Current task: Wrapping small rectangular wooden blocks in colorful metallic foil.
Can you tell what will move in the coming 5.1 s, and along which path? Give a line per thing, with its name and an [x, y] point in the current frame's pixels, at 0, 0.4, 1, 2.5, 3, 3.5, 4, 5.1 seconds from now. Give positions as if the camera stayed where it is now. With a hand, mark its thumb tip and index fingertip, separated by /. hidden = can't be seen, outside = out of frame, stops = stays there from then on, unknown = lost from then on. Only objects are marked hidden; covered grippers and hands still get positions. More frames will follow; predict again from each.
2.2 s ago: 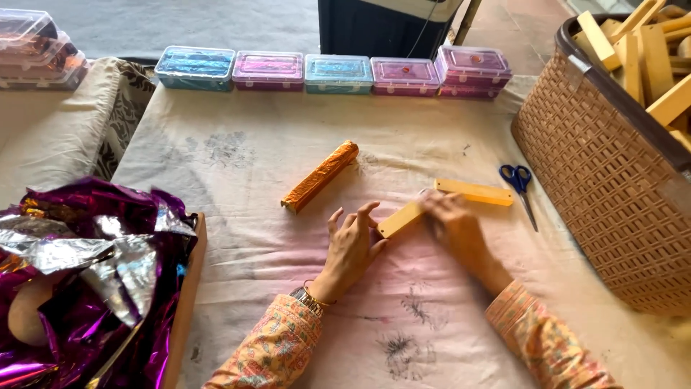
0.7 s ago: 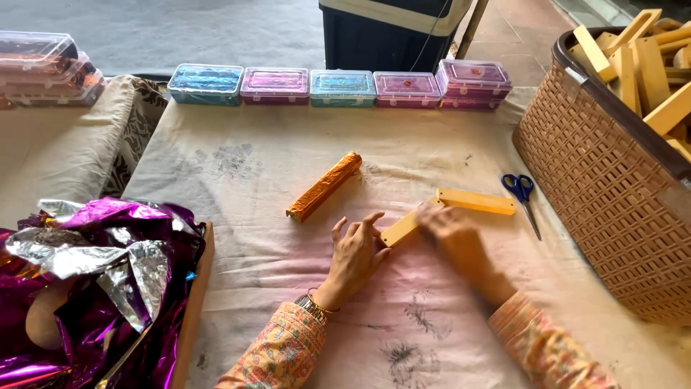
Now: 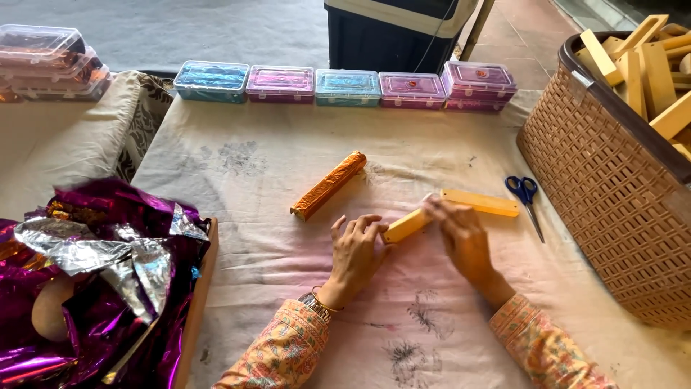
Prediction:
slotted yellow wooden block: [410, 223] [408, 222] [407, 223] [410, 219] [376, 197] stops
slotted yellow wooden block: [479, 203] [479, 203] [479, 203] [481, 202] [428, 229] [419, 228] stops
small white wiping cloth: [430, 200] [432, 199] [437, 199] [486, 191] [419, 220] [418, 220] [431, 208] [423, 218]
left hand: [393, 245]/[383, 229] [383, 240]/[383, 216] [380, 238]/[385, 215] [391, 240]/[383, 221] [397, 253]/[395, 213] [398, 258]/[395, 223] [393, 254]/[389, 220] [394, 255]/[389, 221]
right hand: [438, 222]/[425, 208] [435, 223]/[421, 207] [443, 217]/[432, 202] [482, 204]/[486, 186] [429, 242]/[414, 226] [422, 243]/[413, 230] [435, 232]/[426, 220] [427, 241]/[415, 225]

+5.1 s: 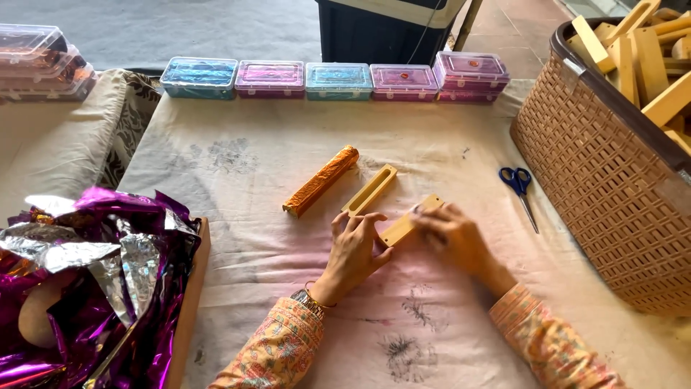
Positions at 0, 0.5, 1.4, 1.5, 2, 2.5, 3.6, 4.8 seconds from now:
small white wiping cloth: [418, 211] [410, 217] [428, 193] [418, 204] [422, 201] [418, 203] [430, 201] [384, 226]
right hand: [422, 233]/[409, 218] [419, 236]/[407, 221] [430, 218]/[418, 205] [423, 223]/[412, 211] [423, 223]/[415, 208] [422, 223]/[413, 209] [431, 221]/[423, 207] [399, 244]/[387, 227]

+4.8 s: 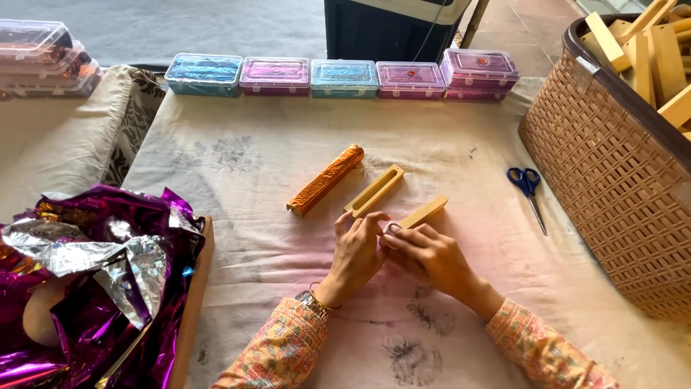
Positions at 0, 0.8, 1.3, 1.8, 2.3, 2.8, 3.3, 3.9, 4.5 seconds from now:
small white wiping cloth: [391, 227] [431, 201] [428, 203] [442, 195] [443, 199] [429, 205] [415, 214] [392, 233] [419, 214]
left hand: [387, 239]/[386, 216] [386, 239]/[386, 216] [387, 239]/[387, 216] [395, 243]/[390, 234] [398, 249]/[392, 219] [404, 254]/[391, 218] [401, 255]/[390, 215] stops
right hand: [406, 245]/[394, 228] [435, 223]/[424, 209] [431, 225]/[421, 212] [447, 214]/[438, 200] [439, 221]/[435, 210] [425, 229]/[422, 216] [427, 230]/[421, 219] [400, 252]/[396, 236] [419, 233]/[414, 222]

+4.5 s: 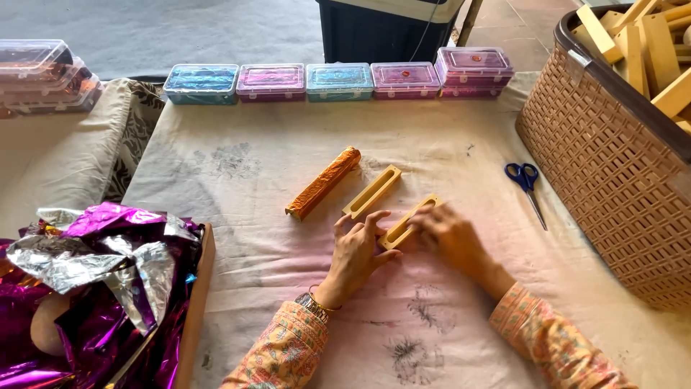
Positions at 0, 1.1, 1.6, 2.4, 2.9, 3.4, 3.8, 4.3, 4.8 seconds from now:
small white wiping cloth: [417, 213] [435, 202] [426, 204] [391, 232] [397, 232] [422, 210] [431, 206] [426, 209] [425, 205]
left hand: [401, 254]/[387, 212] [400, 250]/[382, 232] [388, 239]/[388, 222] [389, 243]/[391, 221] [398, 247]/[389, 234] [395, 246]/[398, 236] [393, 247]/[389, 221] [396, 249]/[389, 232] [397, 244]/[385, 227]
right hand: [418, 232]/[413, 221] [443, 216]/[433, 200] [434, 223]/[422, 210] [412, 244]/[398, 229] [415, 243]/[402, 229] [435, 228]/[422, 212] stops

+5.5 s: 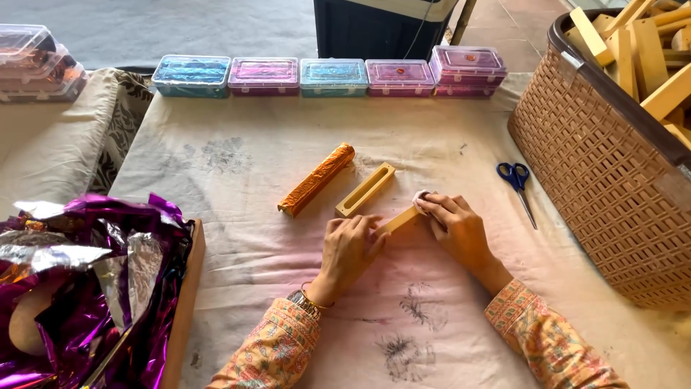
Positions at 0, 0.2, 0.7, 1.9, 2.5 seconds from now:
small white wiping cloth: [421, 200] [421, 201] [422, 211] [392, 237] [469, 185]
right hand: [430, 215]/[420, 200] [430, 216]/[418, 202] [419, 225]/[418, 217] [397, 238]/[394, 226] [464, 203]/[459, 185]

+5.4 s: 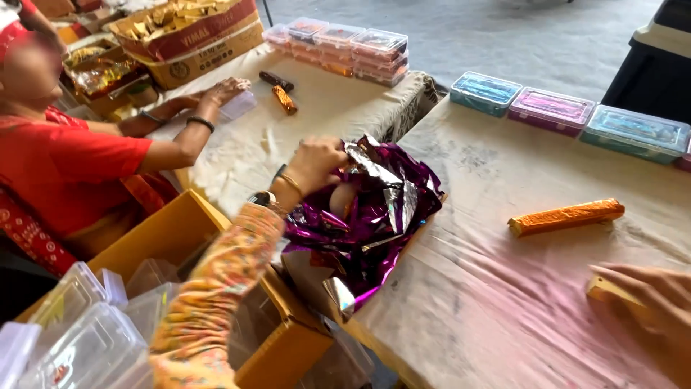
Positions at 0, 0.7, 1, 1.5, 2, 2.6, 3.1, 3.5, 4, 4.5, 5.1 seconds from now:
orange and silver foil sheet: hidden hidden [330, 155] [346, 153] [369, 158] [372, 160] [374, 163] [406, 138] [534, 200] [538, 280] [434, 285]
crumpled purple and silver foil sheets: [380, 184] [385, 180] [365, 185] [351, 190] [356, 196] [359, 195] [358, 199] [371, 196] [364, 176] [386, 177] [381, 185]
left hand: [338, 177]/[334, 165] [371, 159]/[372, 156] [375, 214]/[365, 195] [388, 244]/[375, 186] [372, 207]/[371, 194] [359, 195]/[365, 183] [353, 199]/[362, 172] [339, 199]/[349, 189] [337, 207]/[343, 192] [361, 181]/[363, 150] [373, 191]/[376, 169]
right hand: [583, 297]/[581, 271] [392, 237]/[381, 214] [391, 206]/[391, 192] [375, 171]/[382, 146] [394, 150]/[399, 148] [394, 145]/[398, 145] [401, 169]/[390, 146] [443, 114]/[443, 101] [587, 145]/[587, 131] [534, 198]/[525, 189] [403, 225]/[375, 196]

